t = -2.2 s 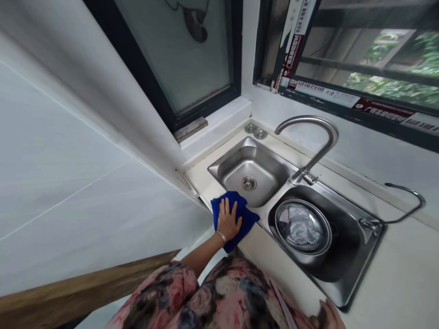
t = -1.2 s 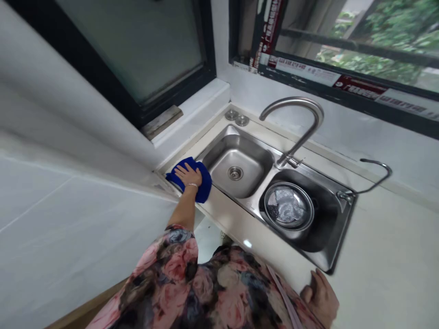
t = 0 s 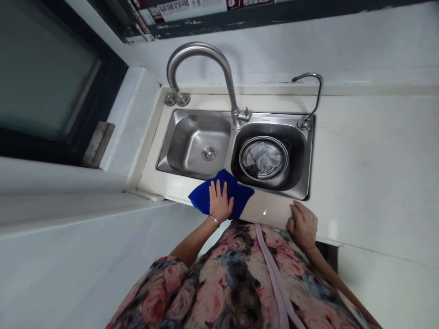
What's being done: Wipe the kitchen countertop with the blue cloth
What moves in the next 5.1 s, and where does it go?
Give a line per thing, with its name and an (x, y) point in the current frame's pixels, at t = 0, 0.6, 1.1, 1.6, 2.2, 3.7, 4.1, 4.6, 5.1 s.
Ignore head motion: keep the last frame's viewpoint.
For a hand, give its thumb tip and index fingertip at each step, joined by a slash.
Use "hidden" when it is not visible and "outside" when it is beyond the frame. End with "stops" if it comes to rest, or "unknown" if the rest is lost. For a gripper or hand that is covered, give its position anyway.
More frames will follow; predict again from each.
blue cloth: (221, 196) (251, 201) (215, 189) (228, 171) (235, 137) (232, 159) (236, 137) (234, 135) (233, 149)
left hand: (232, 197)/(225, 183) (258, 201)/(258, 188) (221, 184)/(221, 175) (233, 160)/(224, 150) (240, 132)/(227, 124) (234, 150)/(227, 142) (238, 131)/(229, 122) (241, 129)/(230, 116) (236, 146)/(236, 135)

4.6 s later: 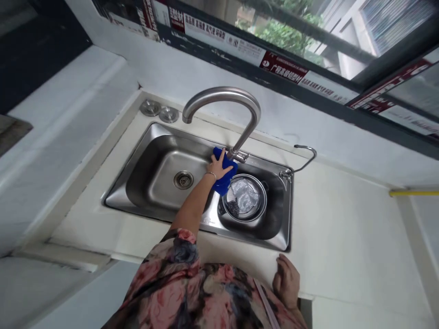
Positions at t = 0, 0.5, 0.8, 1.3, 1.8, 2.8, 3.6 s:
blue cloth: (224, 170) (221, 185) (215, 198) (217, 146) (220, 151) (220, 128) (217, 147)
left hand: (233, 167)/(222, 150) (226, 183)/(226, 171) (218, 190)/(221, 185) (221, 151)/(223, 143) (225, 159)/(228, 151) (228, 125)/(232, 123) (222, 155)/(227, 152)

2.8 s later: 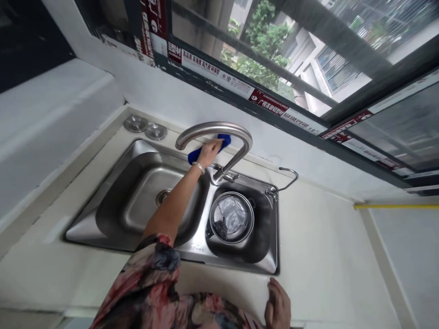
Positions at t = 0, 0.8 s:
blue cloth: (210, 149) (206, 166)
left hand: (218, 146)/(221, 144) (211, 175)/(216, 171)

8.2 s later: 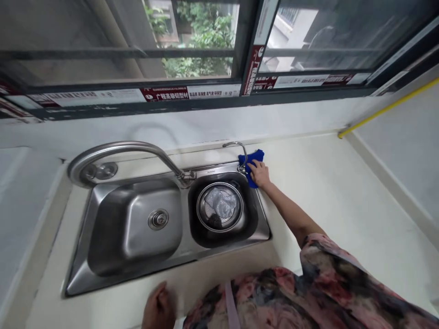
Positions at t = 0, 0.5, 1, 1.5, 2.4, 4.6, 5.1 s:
blue cloth: (252, 167) (258, 219) (277, 230) (253, 165) (259, 195) (287, 249) (266, 178)
left hand: (165, 288)/(165, 285) (147, 287)/(146, 279) (137, 288)/(136, 280) stops
right hand: (252, 172)/(247, 165) (258, 224)/(255, 220) (277, 238)/(275, 223) (253, 171)/(250, 161) (262, 203)/(256, 196) (295, 259)/(284, 247) (268, 184)/(265, 175)

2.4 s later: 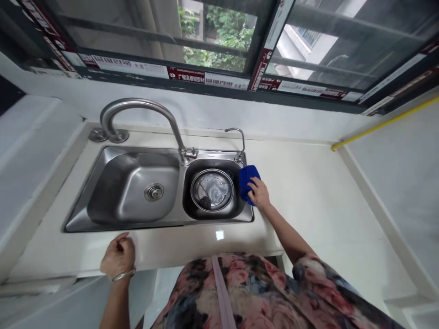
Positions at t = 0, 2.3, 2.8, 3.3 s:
blue cloth: (249, 184) (265, 232) (257, 170) (251, 149)
right hand: (250, 190)/(246, 184) (270, 242)/(262, 230) (258, 175)/(257, 167) (249, 151)/(249, 144)

